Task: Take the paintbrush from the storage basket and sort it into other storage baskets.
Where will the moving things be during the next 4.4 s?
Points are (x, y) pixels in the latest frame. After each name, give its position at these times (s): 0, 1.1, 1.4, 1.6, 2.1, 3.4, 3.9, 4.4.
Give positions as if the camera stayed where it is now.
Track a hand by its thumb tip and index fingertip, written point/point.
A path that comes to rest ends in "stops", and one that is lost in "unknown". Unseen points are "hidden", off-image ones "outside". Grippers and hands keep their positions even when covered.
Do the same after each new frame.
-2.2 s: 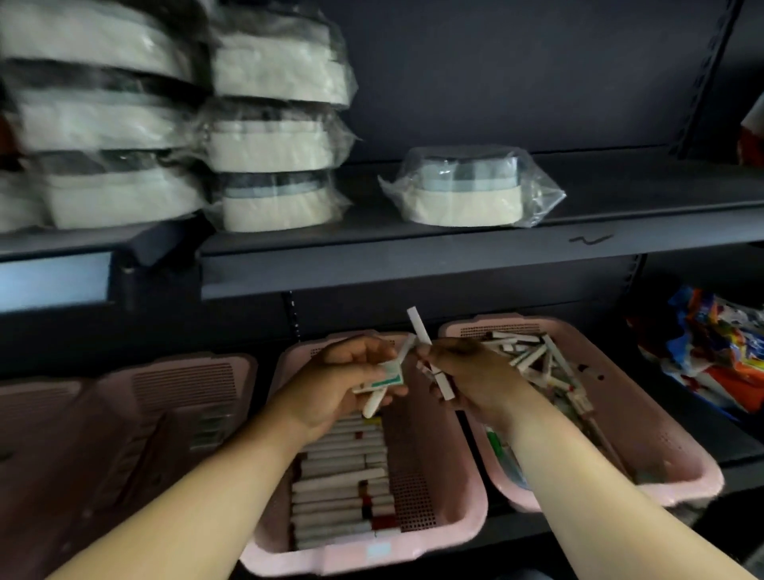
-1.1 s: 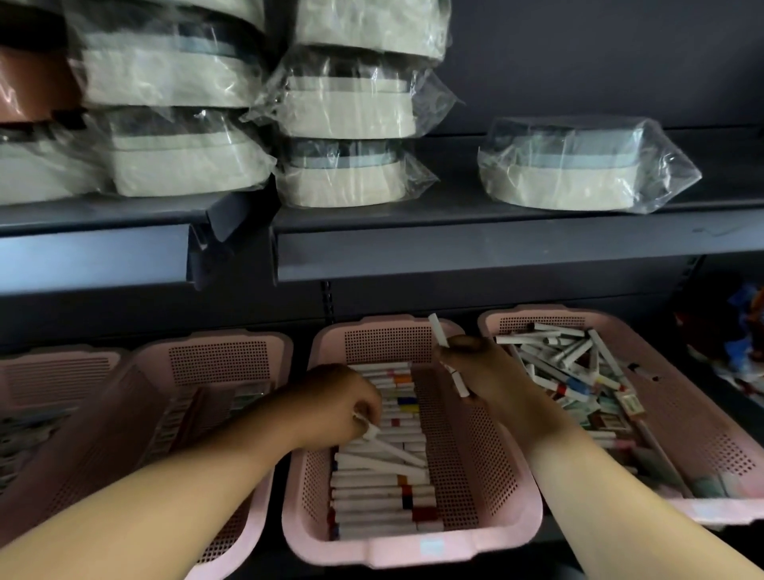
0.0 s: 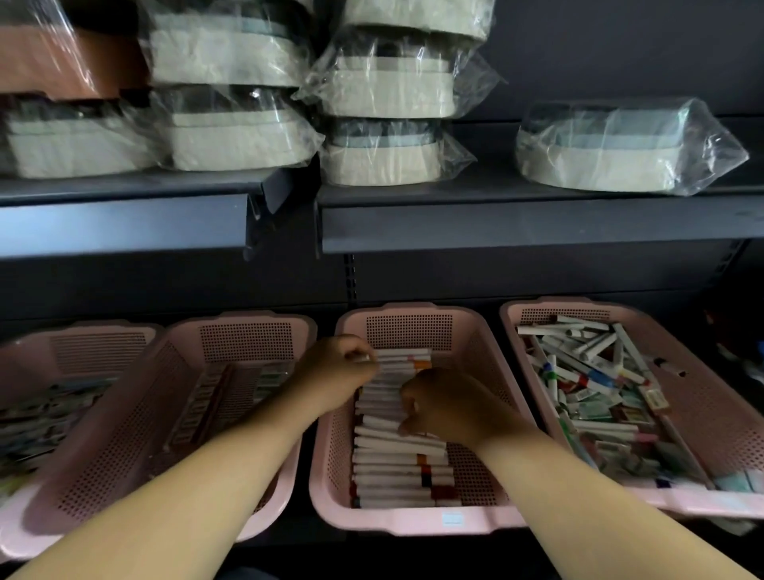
green and white eraser: hidden (318, 339) (270, 370) (256, 395) (278, 416) (271, 408) (262, 410) (262, 410)
red and white eraser: hidden hidden hidden hidden hidden (309, 366) (221, 379) (192, 393)
left hand: (381, 364)/(381, 358) (315, 332)/(310, 324) (264, 385)/(274, 358) (251, 410)/(253, 392) (256, 405)/(258, 398) (272, 382)/(281, 371) (226, 386)/(219, 369) (191, 406)/(181, 400)
right hand: (398, 427)/(409, 410) (308, 349)/(312, 356) (266, 371)/(271, 381) (261, 381)/(270, 391) (290, 373)/(295, 384) (312, 375)/(300, 355) (225, 387)/(237, 364) (191, 406)/(211, 390)

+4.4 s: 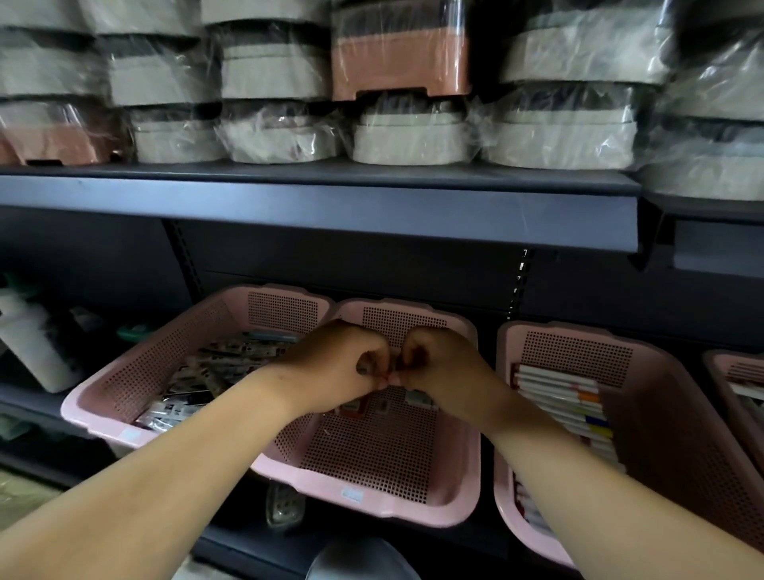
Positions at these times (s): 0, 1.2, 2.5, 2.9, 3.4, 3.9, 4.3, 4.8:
red and white eraser: (389, 371) (350, 417) hidden hidden hidden hidden hidden hidden
left hand: (385, 383)/(383, 376) (344, 418)/(351, 427) outside outside outside outside outside outside
right hand: (385, 382)/(406, 372) (420, 372)/(427, 378) outside outside outside outside outside outside

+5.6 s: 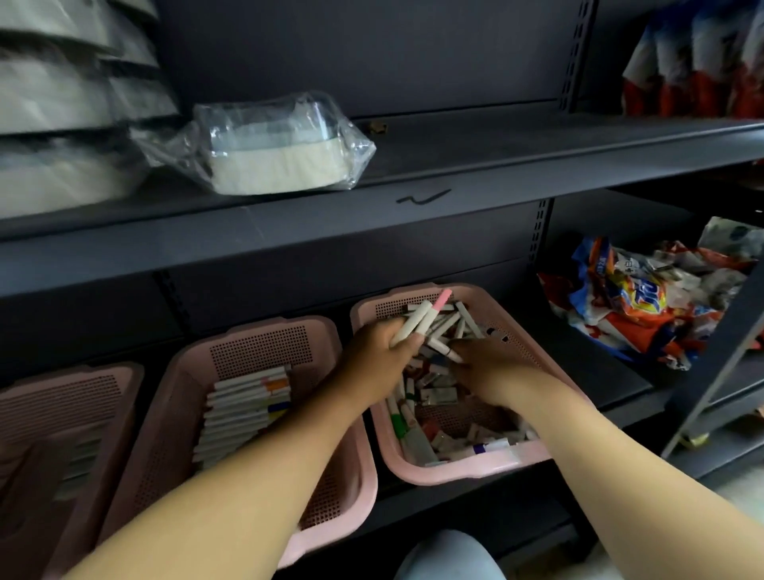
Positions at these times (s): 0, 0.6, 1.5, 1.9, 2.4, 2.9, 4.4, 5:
white marker with pink cap: (432, 312) (278, 446) (260, 422) (255, 437) stops
white marker with red tip: (411, 323) (240, 447) (199, 423) (226, 453) (206, 407) (231, 490) (244, 495) (184, 520)
red and white eraser: (444, 349) (375, 339) (354, 354) (357, 357) (357, 361) (360, 362) hidden (134, 399)
left hand: (420, 333)/(418, 348) (231, 462)/(234, 455) (225, 427)/(233, 422) (222, 459)/(227, 441) (212, 406)/(214, 396) (245, 499)/(218, 507) (264, 488)/(276, 459) (186, 397)/(174, 372)
right hand: (447, 362)/(445, 359) (385, 347)/(391, 362) (366, 364)/(365, 379) (368, 368)/(363, 377) (363, 367)/(364, 384) (369, 372)/(369, 388) (330, 392)/(322, 389) (167, 406)/(167, 393)

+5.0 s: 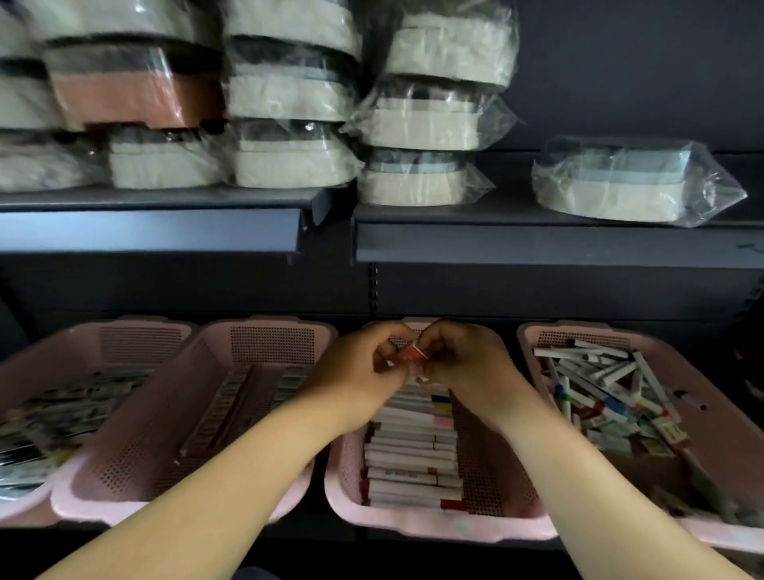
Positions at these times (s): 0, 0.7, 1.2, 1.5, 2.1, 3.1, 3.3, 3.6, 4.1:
red and white eraser: (412, 356) (235, 362) (194, 420) (167, 455) (178, 459) (168, 468) hidden hidden hidden
left hand: (418, 366)/(420, 344) (254, 378)/(250, 331) (159, 405)/(174, 401) (148, 412)/(167, 414) (152, 415)/(176, 407) (218, 385)/(228, 379) (284, 366)/(286, 366) (447, 372)/(445, 356) (640, 453)/(638, 439)
right hand: (407, 368)/(412, 358) (243, 361)/(246, 356) (210, 430)/(213, 428) (190, 454)/(188, 449) (190, 459)/(204, 446) (276, 375)/(290, 371) (351, 360)/(356, 348) (506, 363)/(517, 358) (671, 440)/(687, 442)

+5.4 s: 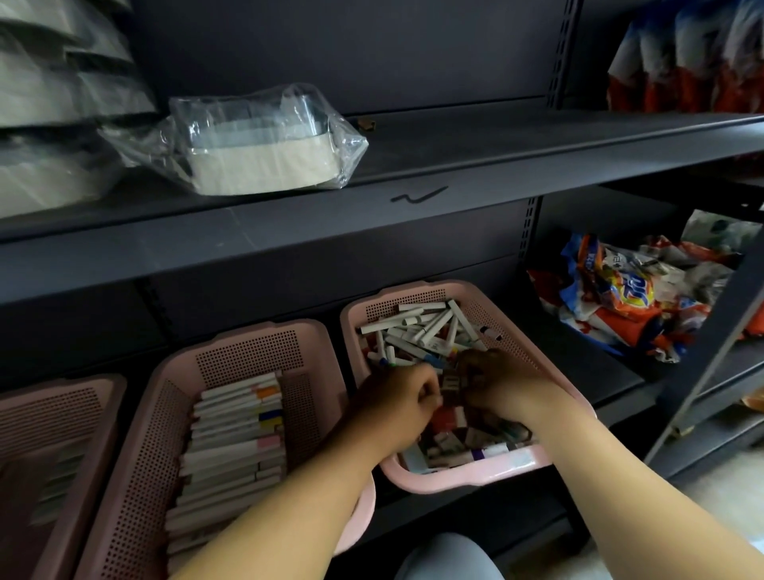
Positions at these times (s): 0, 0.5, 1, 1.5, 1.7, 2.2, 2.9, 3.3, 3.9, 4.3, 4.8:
red and white eraser: hidden hidden hidden (440, 362) (379, 354) (69, 429) outside outside outside outside outside
red and white eraser: hidden hidden hidden (465, 331) (418, 334) (166, 390) outside outside outside outside outside
red and white eraser: hidden hidden hidden hidden (448, 331) (210, 377) outside outside outside outside outside
left hand: (445, 395)/(440, 398) (438, 403)/(444, 398) (435, 398)/(447, 389) (437, 374)/(429, 364) (379, 367)/(375, 348) (124, 425)/(103, 417) outside outside outside outside outside
right hand: (461, 398)/(454, 375) (456, 371)/(461, 345) (460, 364)/(460, 346) (470, 343)/(469, 323) (434, 351)/(431, 334) (191, 405)/(188, 391) outside outside outside outside outside

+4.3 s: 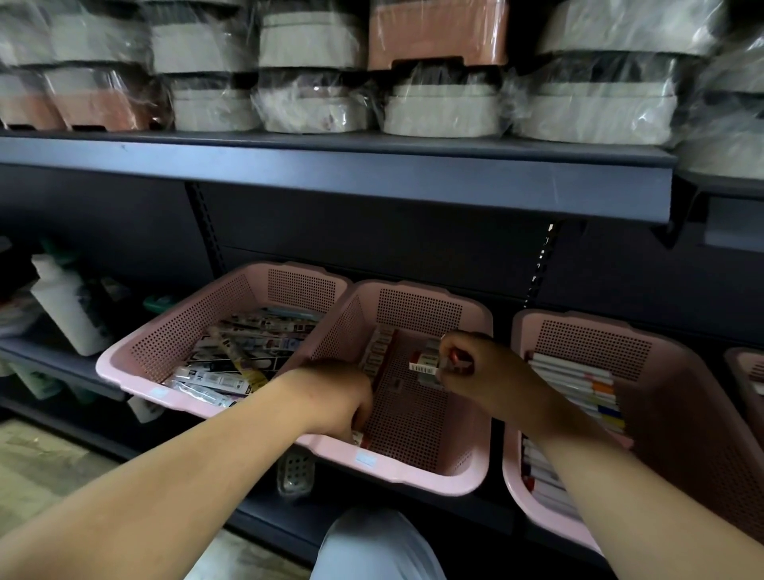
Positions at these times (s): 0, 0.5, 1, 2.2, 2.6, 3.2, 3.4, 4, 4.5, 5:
red and white eraser: (424, 365) (427, 368) (407, 367) (375, 365) (347, 431) (353, 437) (354, 440) (350, 439) (339, 439) (339, 439)
red and white eraser: (458, 359) (461, 361) (441, 363) hidden hidden hidden hidden hidden (392, 364) (376, 349)
left hand: (353, 436)/(355, 427) (346, 420)/(351, 418) (400, 378)/(405, 349) (385, 372)/(393, 357) (339, 431)/(352, 427) (342, 424)/(366, 434) (345, 429)/(375, 437) (342, 434)/(378, 429) (386, 376)/(387, 360) (385, 358)/(385, 352)
right hand: (437, 377)/(445, 366) (436, 379)/(447, 368) (420, 382)/(422, 371) (385, 362)/(386, 366) (395, 373)/(400, 385) (396, 373)/(402, 383) (396, 372)/(401, 382) (403, 373)/(401, 384) (394, 380)/(394, 355) (406, 362)/(409, 345)

